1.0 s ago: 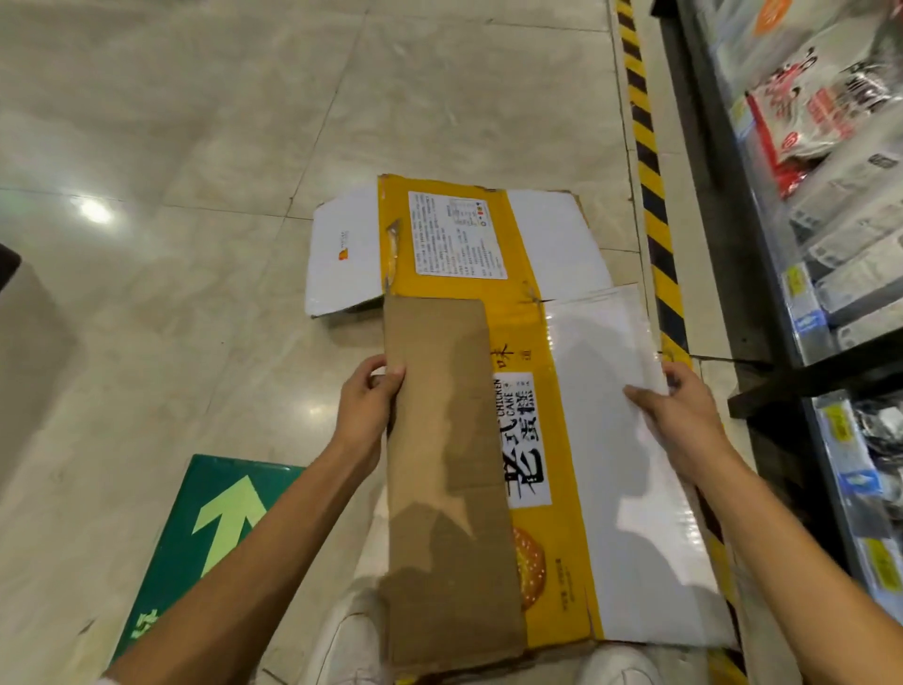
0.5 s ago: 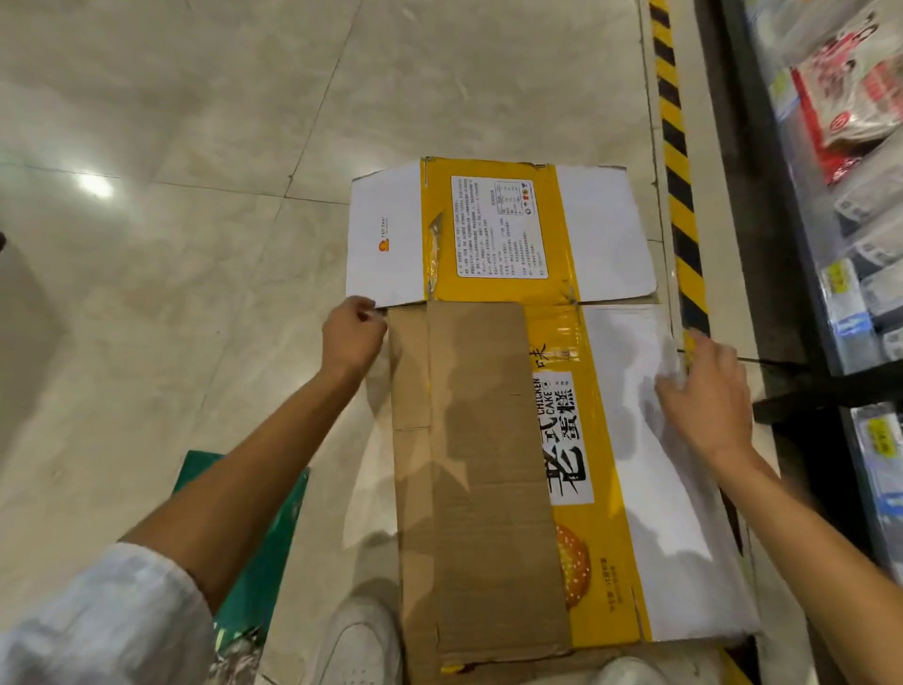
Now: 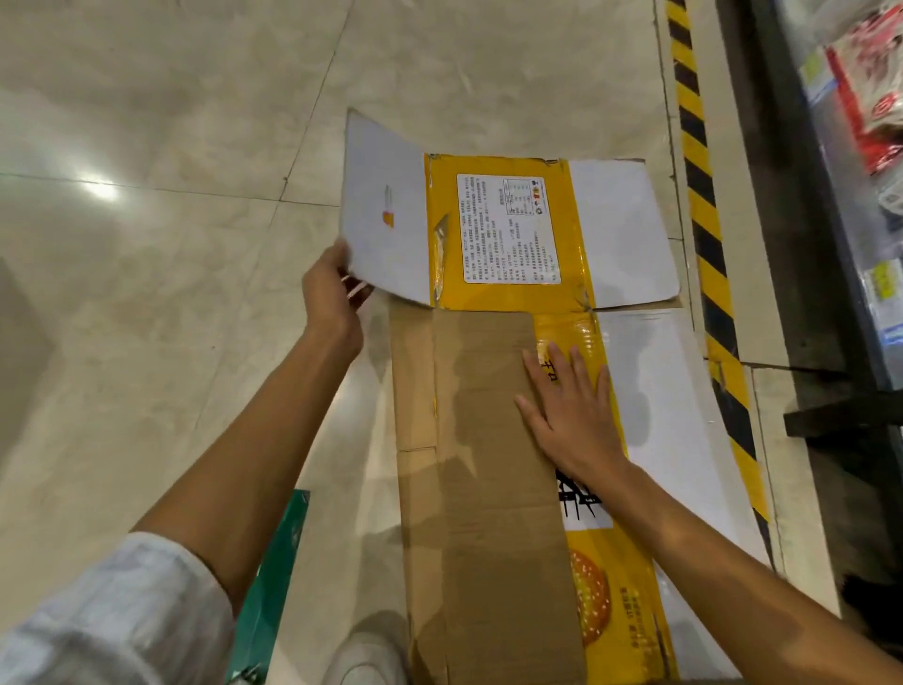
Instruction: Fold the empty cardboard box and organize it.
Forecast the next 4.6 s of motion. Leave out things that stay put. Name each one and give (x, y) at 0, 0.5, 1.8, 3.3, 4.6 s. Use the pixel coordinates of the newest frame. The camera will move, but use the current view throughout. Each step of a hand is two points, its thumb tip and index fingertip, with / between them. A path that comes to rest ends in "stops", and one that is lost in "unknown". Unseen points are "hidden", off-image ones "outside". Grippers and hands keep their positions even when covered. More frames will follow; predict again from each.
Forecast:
flattened yellow and white cardboard box: (543, 379) (525, 383) (529, 365) hidden hidden
left hand: (349, 249)/(364, 249) (456, 314)/(450, 302) (420, 338)/(400, 327) unknown
right hand: (521, 393)/(532, 348) (489, 419)/(497, 366) (666, 322)/(683, 326) unknown

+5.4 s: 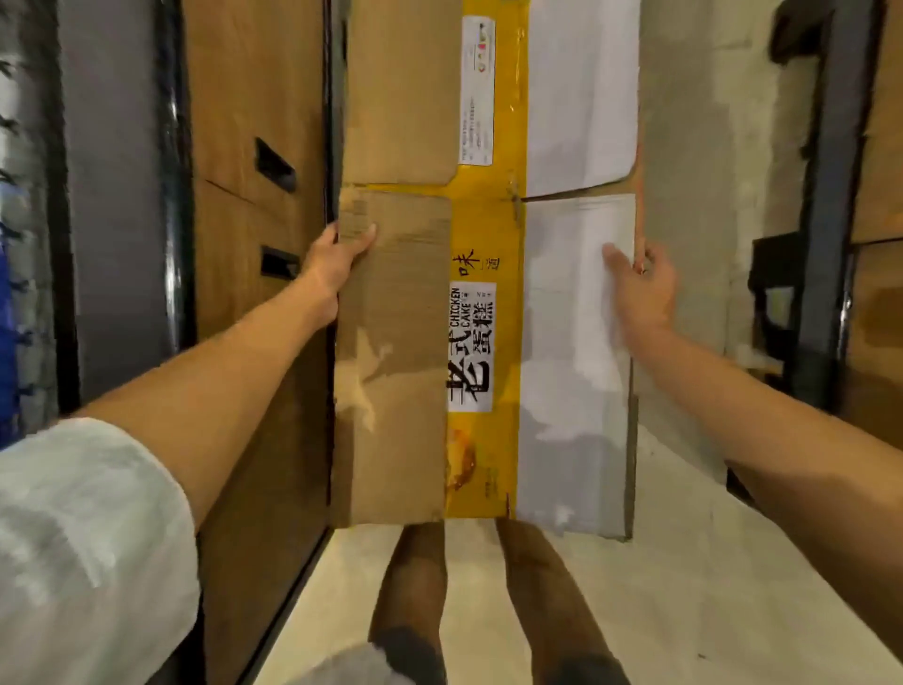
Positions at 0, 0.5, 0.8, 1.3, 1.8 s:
flattened yellow and white cardboard box: (484, 240) (449, 260) (465, 261) (472, 254) (481, 244)
left hand: (378, 224)/(359, 226) (385, 257)/(374, 254) (408, 251)/(400, 243) (415, 247)/(383, 235) (413, 236)/(405, 225)
right hand: (607, 248)/(616, 253) (517, 260)/(525, 267) (532, 262)/(540, 267) (541, 262)/(546, 264) (560, 260)/(564, 263)

